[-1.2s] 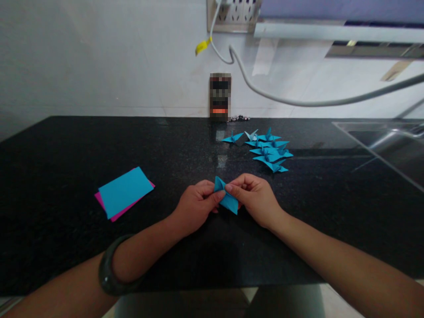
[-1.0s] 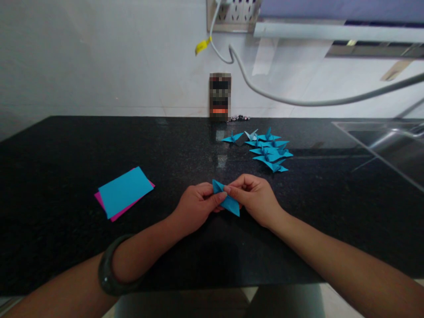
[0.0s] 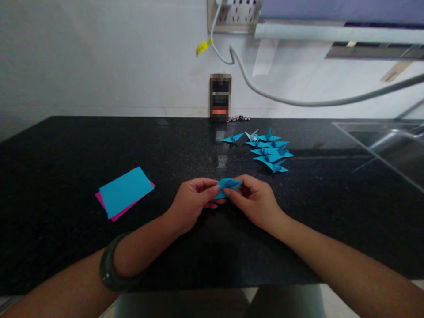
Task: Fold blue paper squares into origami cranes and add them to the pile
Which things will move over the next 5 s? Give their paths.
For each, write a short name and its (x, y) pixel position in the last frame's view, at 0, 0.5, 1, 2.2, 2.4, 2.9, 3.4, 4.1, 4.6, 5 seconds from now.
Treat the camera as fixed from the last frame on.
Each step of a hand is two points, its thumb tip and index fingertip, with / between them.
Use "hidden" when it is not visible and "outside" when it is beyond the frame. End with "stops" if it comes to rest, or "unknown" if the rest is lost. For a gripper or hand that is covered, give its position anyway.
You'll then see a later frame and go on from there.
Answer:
left hand: (223, 187)/(221, 186) (228, 194)/(226, 178) (228, 197)/(226, 174) (226, 198)/(227, 178) (228, 199)/(227, 177) (227, 200)/(227, 178) (227, 200)/(231, 182) (227, 199)/(229, 180) (226, 202)/(232, 183) (228, 193)/(222, 174)
right hand: (226, 191)/(229, 192) (225, 187)/(228, 189) (227, 183)/(231, 191) (233, 179)/(232, 184) (229, 183)/(231, 185) (228, 186)/(229, 188) (234, 177)/(231, 178) (232, 178)/(226, 176) (231, 177)/(226, 178) (225, 184)/(227, 183)

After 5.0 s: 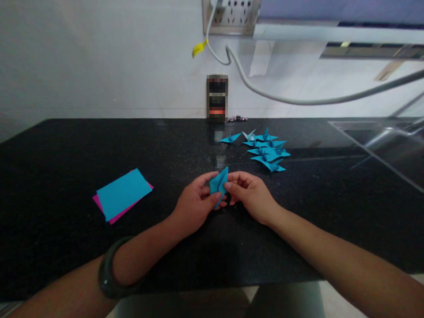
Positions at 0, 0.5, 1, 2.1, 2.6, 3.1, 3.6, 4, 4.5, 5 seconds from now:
partly folded blue origami paper: (219, 185) (221, 189) (222, 190) (219, 194) (223, 204) (224, 207) (225, 206) (223, 201) (225, 192) (225, 192)
left hand: (226, 194)/(220, 174) (222, 184)/(227, 190) (223, 185)/(225, 188) (222, 187)/(223, 189) (227, 196)/(231, 199) (226, 199)/(231, 203) (227, 200)/(229, 207) (228, 200)/(227, 201) (226, 198)/(219, 185) (223, 201)/(219, 189)
right hand: (223, 184)/(224, 183) (220, 186)/(224, 187) (225, 184)/(224, 184) (220, 191)/(223, 192) (218, 193)/(222, 190) (219, 193)/(222, 195) (229, 177)/(224, 194) (224, 187)/(227, 192) (221, 196)/(221, 193) (221, 196)/(221, 196)

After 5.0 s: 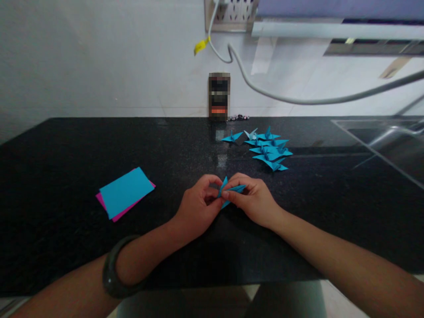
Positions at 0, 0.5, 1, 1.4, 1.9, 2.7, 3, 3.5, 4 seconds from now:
partly folded blue origami paper: (227, 191) (226, 194) (221, 186) (225, 182) (231, 179) (224, 190) (225, 196) (225, 194) (226, 198)
left hand: (226, 199)/(221, 188) (228, 197)/(218, 184) (228, 194)/(216, 180) (233, 200)/(220, 178) (235, 201)/(227, 187) (226, 190)/(224, 191) (226, 194)/(226, 198) (230, 198)/(228, 202) (231, 200)/(229, 207)
right hand: (223, 195)/(223, 195) (227, 180)/(224, 188) (222, 191)/(227, 190) (225, 187)/(227, 189) (231, 182)/(235, 187) (224, 190)/(227, 179) (225, 189)/(227, 191) (225, 187)/(230, 193) (230, 176)/(235, 197)

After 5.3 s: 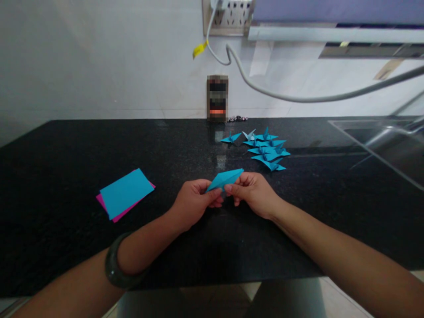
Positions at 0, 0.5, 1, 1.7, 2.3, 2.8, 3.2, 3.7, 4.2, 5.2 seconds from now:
partly folded blue origami paper: (224, 180) (228, 177) (224, 184) (221, 185) (215, 180) (215, 182) (215, 182) (215, 184) (217, 184) (218, 180)
left hand: (225, 191)/(222, 196) (219, 182)/(218, 191) (222, 183)/(220, 192) (215, 179)/(209, 195) (216, 182)/(216, 175) (219, 185)/(217, 176) (221, 184)/(217, 184) (224, 187)/(220, 188) (224, 188)/(220, 188) (223, 184)/(217, 184)
right hand: (223, 187)/(232, 192) (229, 179)/(237, 186) (222, 191)/(227, 192) (227, 180)/(237, 190) (228, 186)/(226, 174) (223, 193)/(219, 192) (222, 193)/(218, 192) (224, 189)/(222, 194) (224, 189)/(224, 192) (221, 187)/(228, 188)

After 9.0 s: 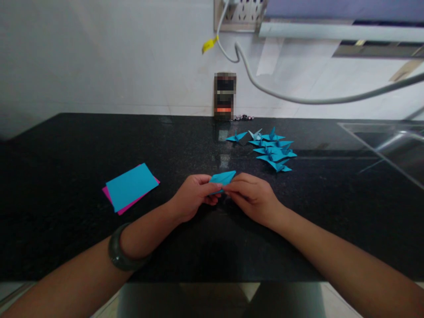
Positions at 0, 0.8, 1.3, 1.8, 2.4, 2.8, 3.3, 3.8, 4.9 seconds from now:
left hand: (225, 187)/(221, 190) (226, 193)/(224, 198) (225, 193)/(223, 197) (224, 191)/(222, 196) (224, 189)/(221, 194) (224, 189)/(221, 195) (225, 188)/(222, 194) (226, 188)/(224, 196) (229, 199)/(224, 201)

